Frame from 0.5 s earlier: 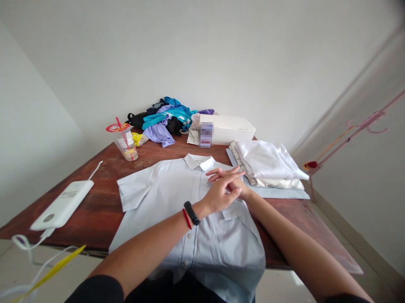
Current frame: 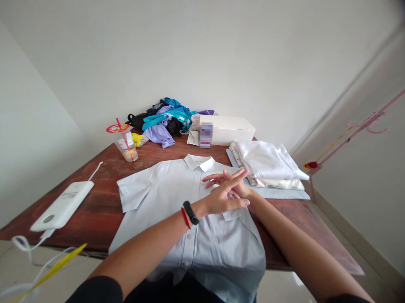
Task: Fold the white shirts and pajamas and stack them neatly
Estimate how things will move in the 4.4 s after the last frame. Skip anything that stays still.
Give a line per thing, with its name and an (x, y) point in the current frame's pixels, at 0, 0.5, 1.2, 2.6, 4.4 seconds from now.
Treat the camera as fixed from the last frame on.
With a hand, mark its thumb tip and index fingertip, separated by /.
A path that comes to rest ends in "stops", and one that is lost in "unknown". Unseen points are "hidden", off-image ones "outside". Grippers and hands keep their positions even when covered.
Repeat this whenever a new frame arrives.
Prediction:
right hand: (225, 172)/(207, 180) (215, 179)/(207, 181) (217, 184)/(211, 176) (215, 185)/(210, 169) (212, 183)/(215, 191)

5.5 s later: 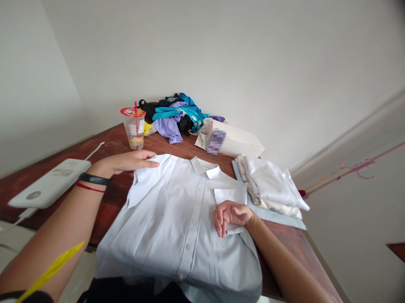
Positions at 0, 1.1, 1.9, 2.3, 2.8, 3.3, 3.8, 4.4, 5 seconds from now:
white short-sleeved button shirt: (189, 221) (188, 222) (186, 221) (186, 218) (187, 216) (183, 226) (183, 226) (174, 220) (177, 219)
left hand: (160, 167)/(159, 166) (172, 173)/(170, 161) (164, 171)/(167, 162) (179, 193)/(185, 177) (178, 202)/(184, 183) (171, 203)/(180, 183) (190, 256)/(197, 245) (221, 254)/(214, 252) (222, 240)/(210, 246)
right hand: (235, 210)/(221, 223) (238, 212)/(221, 223) (236, 214)/(218, 221) (213, 194)/(212, 187) (203, 201)/(205, 184) (222, 220)/(219, 202) unknown

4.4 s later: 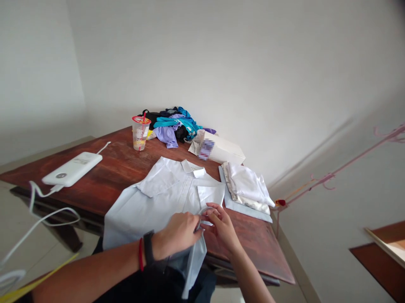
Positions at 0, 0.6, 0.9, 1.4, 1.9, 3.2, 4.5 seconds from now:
left hand: (201, 229)/(197, 229) (203, 217)/(193, 221) (199, 211)/(193, 216) (181, 244)/(172, 246) (174, 234)/(172, 236) (179, 238)/(180, 246) (183, 209)/(181, 221)
right hand: (208, 210)/(207, 207) (191, 251)/(180, 237) (189, 239)/(188, 241) (189, 229)/(184, 223) (186, 236)/(181, 230) (199, 213)/(201, 217) (224, 190)/(221, 193)

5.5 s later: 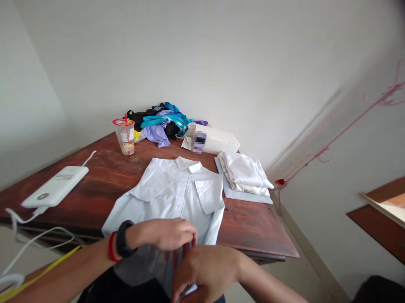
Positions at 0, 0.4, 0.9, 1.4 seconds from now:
white short-sleeved button shirt: (173, 211) (176, 213) (180, 213) (184, 213)
right hand: outside outside outside/(210, 284) outside/(216, 293)

